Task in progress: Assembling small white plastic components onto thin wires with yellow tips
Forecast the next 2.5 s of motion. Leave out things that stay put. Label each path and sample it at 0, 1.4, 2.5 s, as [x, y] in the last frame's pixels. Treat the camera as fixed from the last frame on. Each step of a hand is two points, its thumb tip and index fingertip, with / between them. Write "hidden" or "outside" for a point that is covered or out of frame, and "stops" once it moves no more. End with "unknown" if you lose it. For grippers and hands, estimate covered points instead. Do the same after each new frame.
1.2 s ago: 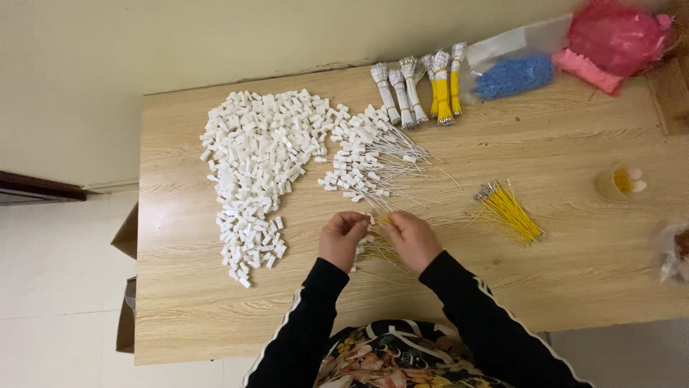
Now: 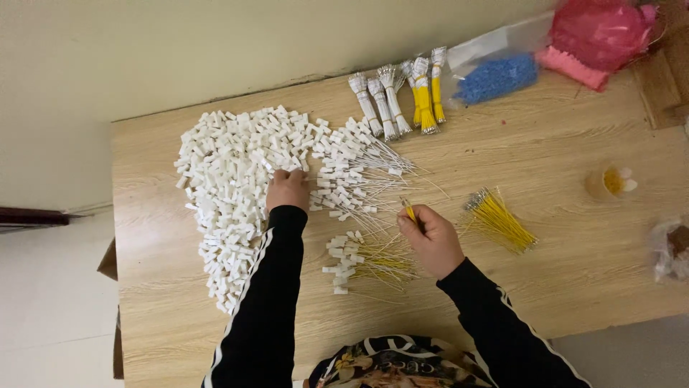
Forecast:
small bunch of yellow wires: [410, 212] [387, 261] [383, 256]
left hand: [304, 185]/[302, 178] [354, 252]/[356, 239] [358, 260]/[358, 250]
right hand: [401, 221]/[399, 219] [377, 264]/[378, 261] [375, 262]/[379, 260]

